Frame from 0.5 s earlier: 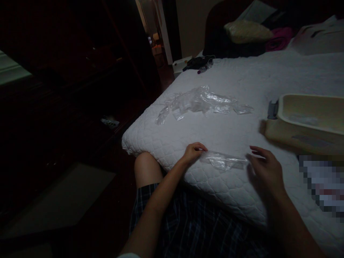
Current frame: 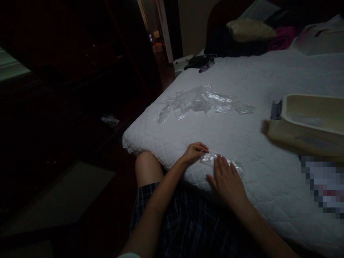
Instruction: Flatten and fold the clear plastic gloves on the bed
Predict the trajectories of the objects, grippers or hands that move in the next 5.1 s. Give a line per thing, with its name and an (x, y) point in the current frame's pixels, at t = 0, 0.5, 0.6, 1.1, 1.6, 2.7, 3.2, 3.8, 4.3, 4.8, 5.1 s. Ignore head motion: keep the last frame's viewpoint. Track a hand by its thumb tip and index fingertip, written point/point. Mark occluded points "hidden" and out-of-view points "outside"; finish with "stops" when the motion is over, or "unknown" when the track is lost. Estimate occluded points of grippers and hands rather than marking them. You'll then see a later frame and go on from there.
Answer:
clear plastic glove: (220, 160) (221, 162) (218, 161) (216, 160) (222, 160) (219, 158) (221, 151) (218, 156) (217, 158) (218, 160) (219, 161)
left hand: (207, 154)/(208, 153) (209, 164)/(214, 156) (208, 167)/(212, 158) (207, 167)/(210, 156) (207, 167)/(209, 155) (206, 168)/(211, 160) (207, 168)/(209, 158) (207, 170)/(208, 163) (208, 172)/(211, 162) (209, 175)/(212, 161) (210, 163)/(214, 161)
right hand: (208, 173)/(213, 159) (206, 178)/(211, 162) (208, 178)/(212, 163) (208, 172)/(211, 157) (229, 165)/(237, 151) (218, 171)/(217, 156) (230, 163)/(230, 150) (225, 165)/(220, 160) (224, 166)/(217, 163) (227, 166)/(218, 161) (227, 166)/(219, 161)

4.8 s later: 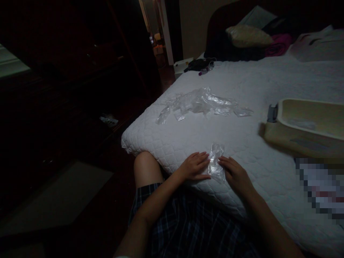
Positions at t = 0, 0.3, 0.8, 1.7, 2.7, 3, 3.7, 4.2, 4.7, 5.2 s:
clear plastic glove: (216, 161) (217, 162) (216, 162) (217, 156) (217, 157) (218, 157) (218, 157) (218, 157) (217, 157) (219, 154)
left hand: (207, 176)/(210, 162) (208, 164)/(213, 162) (210, 163)/(212, 159) (211, 159)/(212, 160) (213, 158)/(212, 163) (213, 158)/(212, 162) (213, 157)/(212, 161) (212, 158)/(212, 160) (211, 157)/(210, 160) (217, 163)/(218, 160)
right hand: (225, 167)/(216, 162) (225, 167)/(217, 162) (224, 165)/(220, 158) (222, 163)/(222, 166) (223, 162)/(227, 157) (223, 162)/(226, 159) (224, 163)/(221, 159) stops

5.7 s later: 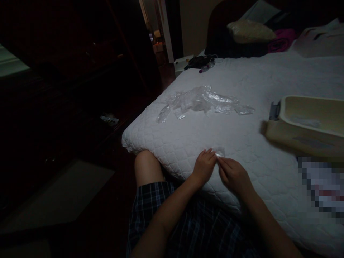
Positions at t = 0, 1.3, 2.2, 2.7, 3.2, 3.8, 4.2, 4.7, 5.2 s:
clear plastic glove: (219, 153) (221, 160) (218, 164) (220, 163) (238, 163) outside outside (328, 138) hidden
left hand: (217, 161)/(219, 157) (216, 161)/(216, 158) (215, 160)/(212, 157) (216, 160)/(213, 159) (227, 159)/(227, 161) (249, 154)/(253, 145) stops
right hand: (221, 167)/(216, 159) (228, 165)/(224, 161) (223, 160)/(223, 161) (226, 159)/(225, 159) (246, 157)/(243, 158) outside outside outside/(341, 126) unknown

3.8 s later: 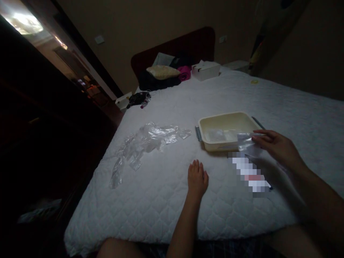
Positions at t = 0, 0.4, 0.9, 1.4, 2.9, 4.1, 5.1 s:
clear plastic glove: (247, 143) (240, 129) (233, 136) hidden (233, 139) (232, 136) (232, 136)
left hand: (204, 172)/(203, 163) (204, 173)/(203, 165) (204, 173)/(203, 164) (204, 173)/(203, 164) (204, 173)/(203, 165) (151, 185)/(152, 179) (165, 173)/(164, 178)
right hand: (250, 138)/(252, 134) (241, 123)/(241, 117) (238, 128)/(233, 125) unknown

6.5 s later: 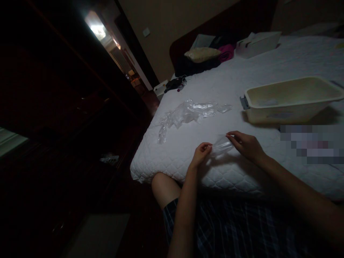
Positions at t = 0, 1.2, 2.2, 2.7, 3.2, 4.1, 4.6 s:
clear plastic glove: (221, 146) (212, 150) (221, 142) (207, 153) (208, 154) (220, 149) (218, 161)
left hand: (214, 147)/(212, 147) (204, 153)/(200, 153) (200, 152)/(202, 152) (204, 152)/(204, 153) (205, 153)/(205, 153) (201, 151)/(204, 156) (205, 156)/(206, 148)
right hand: (227, 137)/(226, 136) (218, 147)/(221, 149) (230, 144)/(229, 143) (215, 163)/(210, 162) (216, 160)/(210, 150) (229, 141)/(234, 143) (222, 150)/(225, 151)

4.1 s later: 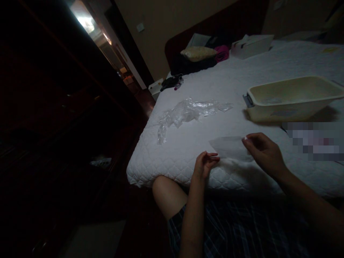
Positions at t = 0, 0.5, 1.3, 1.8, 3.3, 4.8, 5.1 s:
clear plastic glove: (230, 148) (229, 162) (225, 159) (227, 160) (232, 153) (225, 151) (226, 152)
left hand: (207, 151)/(210, 157) (214, 157)/(212, 148) (210, 150)/(212, 153) (208, 150)/(210, 152) (217, 156)/(213, 153) (200, 142)/(203, 139) (201, 142)/(202, 140)
right hand: (241, 140)/(245, 142) (236, 150)/(236, 151) (240, 144)/(238, 139) (235, 145)/(233, 143) (249, 137)/(246, 135) (223, 128)/(226, 130) (223, 129)/(224, 127)

